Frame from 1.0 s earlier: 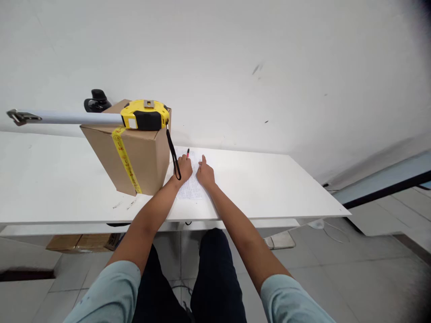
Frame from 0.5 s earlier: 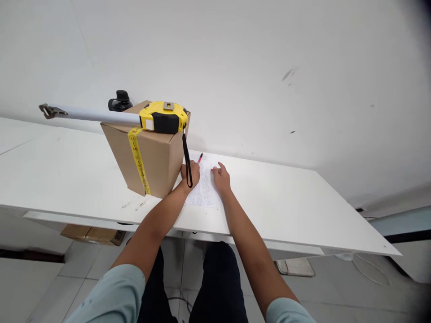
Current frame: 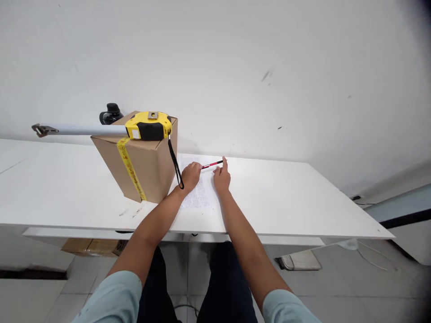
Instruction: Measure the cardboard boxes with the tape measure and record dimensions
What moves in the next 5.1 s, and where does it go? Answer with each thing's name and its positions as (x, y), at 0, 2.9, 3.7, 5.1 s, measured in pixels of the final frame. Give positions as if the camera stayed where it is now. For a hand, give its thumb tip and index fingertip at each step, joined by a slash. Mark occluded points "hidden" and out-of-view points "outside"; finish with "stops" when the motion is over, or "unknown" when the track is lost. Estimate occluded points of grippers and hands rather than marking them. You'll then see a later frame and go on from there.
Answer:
red and black pen: (211, 164) (235, 165) (229, 172) (225, 170)
sheet of paper with handwriting: (201, 188) (205, 191) (209, 202) (210, 208)
left hand: (199, 166)/(202, 171) (200, 174)/(196, 171) (204, 177)/(198, 168) (209, 180)/(204, 170)
right hand: (218, 168)/(222, 158) (224, 165)/(222, 167) (217, 167)/(221, 167) (210, 172)/(216, 175)

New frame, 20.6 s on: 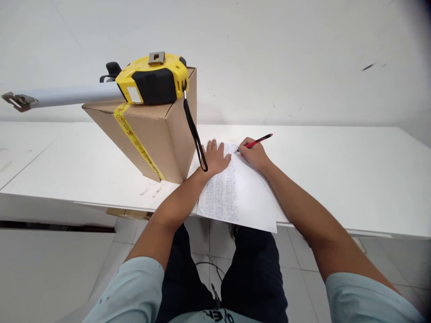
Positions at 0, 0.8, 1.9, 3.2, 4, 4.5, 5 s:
red and black pen: (254, 143) (255, 142) (255, 142) (256, 142) (258, 143) (238, 157) (238, 157)
right hand: (240, 150)/(241, 151) (240, 149)/(242, 150) (241, 149)/(242, 150) (243, 148)/(243, 151) (245, 135)/(243, 142) (241, 147)/(234, 133) (228, 144)/(230, 135)

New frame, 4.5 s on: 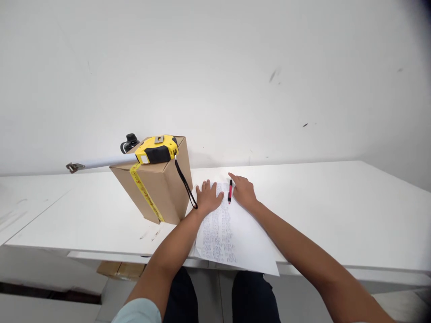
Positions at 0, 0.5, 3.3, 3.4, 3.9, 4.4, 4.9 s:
yellow and black tape measure: (156, 150) (156, 150) (156, 150) (156, 150) (157, 161) (161, 158) (192, 140)
left hand: (222, 192)/(215, 184) (223, 191)/(215, 184) (213, 239)/(208, 224) (213, 239)/(207, 224) (214, 241)/(207, 226) (214, 241)/(211, 232) (115, 144)/(122, 147)
right hand: (237, 187)/(229, 175) (225, 185)/(227, 177) (190, 151)/(194, 153) (180, 142)/(185, 142) (156, 160)/(171, 143) (161, 172)/(171, 136) (181, 153)/(193, 121)

